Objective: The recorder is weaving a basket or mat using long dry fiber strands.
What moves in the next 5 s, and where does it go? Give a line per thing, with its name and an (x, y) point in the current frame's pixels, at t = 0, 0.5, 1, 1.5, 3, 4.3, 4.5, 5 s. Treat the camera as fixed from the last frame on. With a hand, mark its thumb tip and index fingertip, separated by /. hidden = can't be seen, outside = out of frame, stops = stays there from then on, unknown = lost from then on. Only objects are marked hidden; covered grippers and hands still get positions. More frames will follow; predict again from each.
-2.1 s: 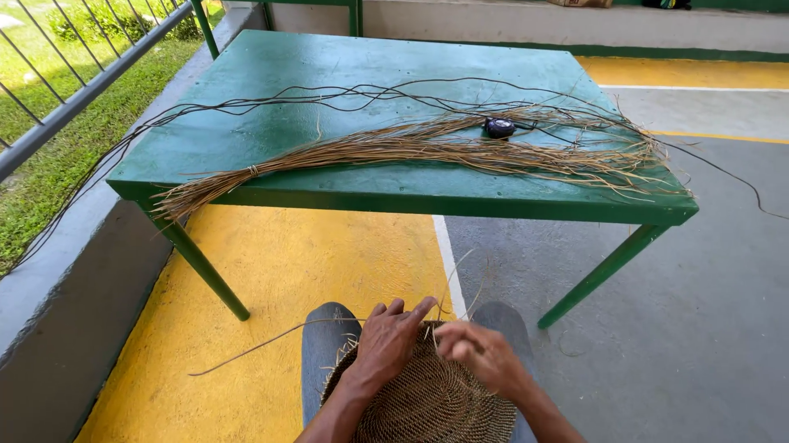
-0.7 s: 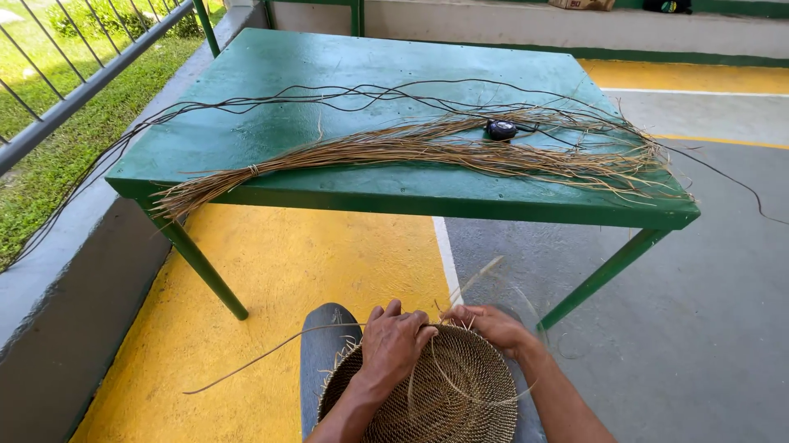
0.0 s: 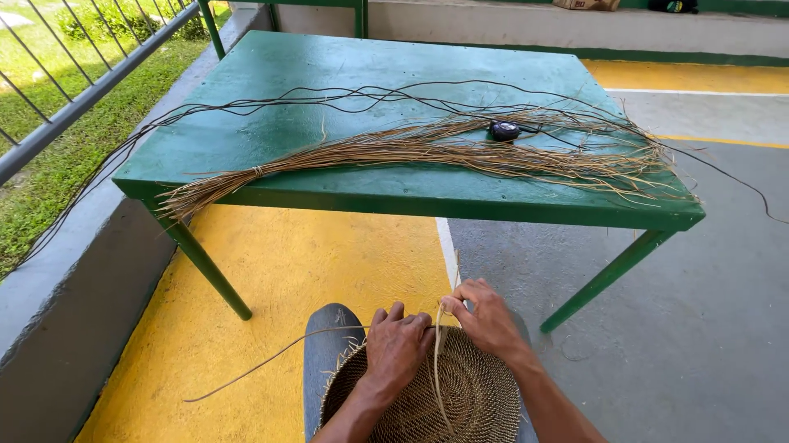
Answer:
pale fiber weaving strand: (438, 363) (475, 297) (432, 349) (459, 298) (430, 371) (423, 331) (443, 339) (422, 375)
left hand: (438, 331)/(426, 327) (423, 328)/(423, 325) (426, 326)/(422, 327) (429, 330)/(421, 327) (413, 325)/(419, 318) (423, 340)/(434, 313) (420, 331)/(429, 314) (415, 328)/(425, 318)
right hand: (444, 302)/(454, 309) (455, 344)/(455, 336) (443, 388)/(436, 385) (436, 353)/(429, 340) (435, 320)/(435, 311) (421, 375)/(418, 359) (424, 374)/(417, 369) (451, 400)/(446, 378)

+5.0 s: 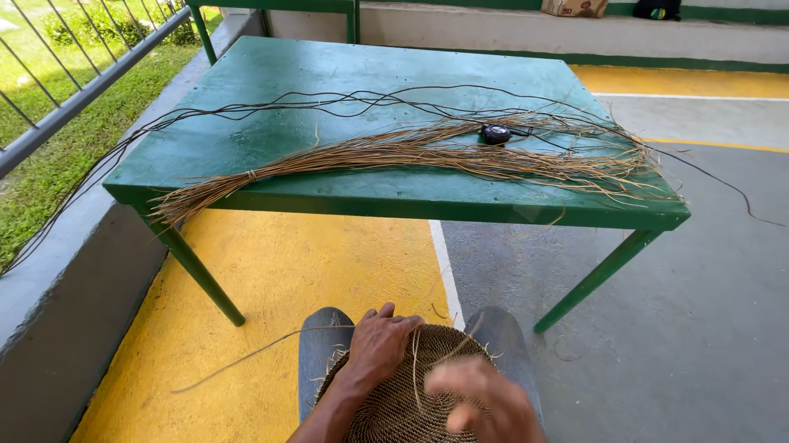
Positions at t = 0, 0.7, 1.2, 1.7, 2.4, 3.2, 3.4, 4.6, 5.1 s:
pale fiber weaving strand: (417, 375) (440, 325) (415, 327) (405, 356) (441, 319) (464, 355) (451, 354) (422, 358) (458, 369)
left hand: (411, 328)/(420, 319) (414, 333)/(420, 330) (410, 333)/(424, 321) (410, 334)/(421, 317) (407, 334)/(429, 311) (421, 323)/(414, 325) (406, 324)/(413, 306) (403, 322)/(402, 320) (413, 328)/(412, 322)
right hand: (446, 400)/(441, 378) (441, 327)/(433, 326) (444, 295)/(441, 281) (396, 380)/(393, 380) (417, 282)/(415, 283) (426, 299)/(423, 302) (432, 292)/(430, 298) (479, 317)/(484, 300) (464, 351)/(467, 342)

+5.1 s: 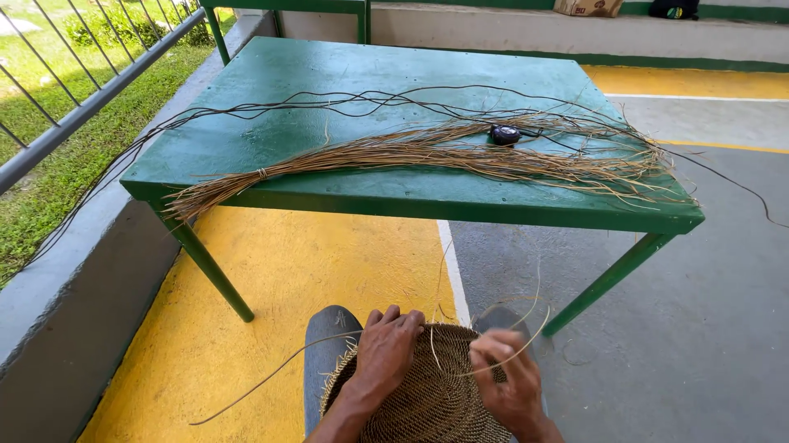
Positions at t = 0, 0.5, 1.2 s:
pale fiber weaving strand: (462, 374) (462, 382) (437, 353)
left hand: (417, 332)/(417, 326) (414, 334)/(420, 323) (418, 336)/(438, 318)
right hand: (468, 356)/(471, 347) (445, 324)/(446, 321) (439, 355)/(439, 339)

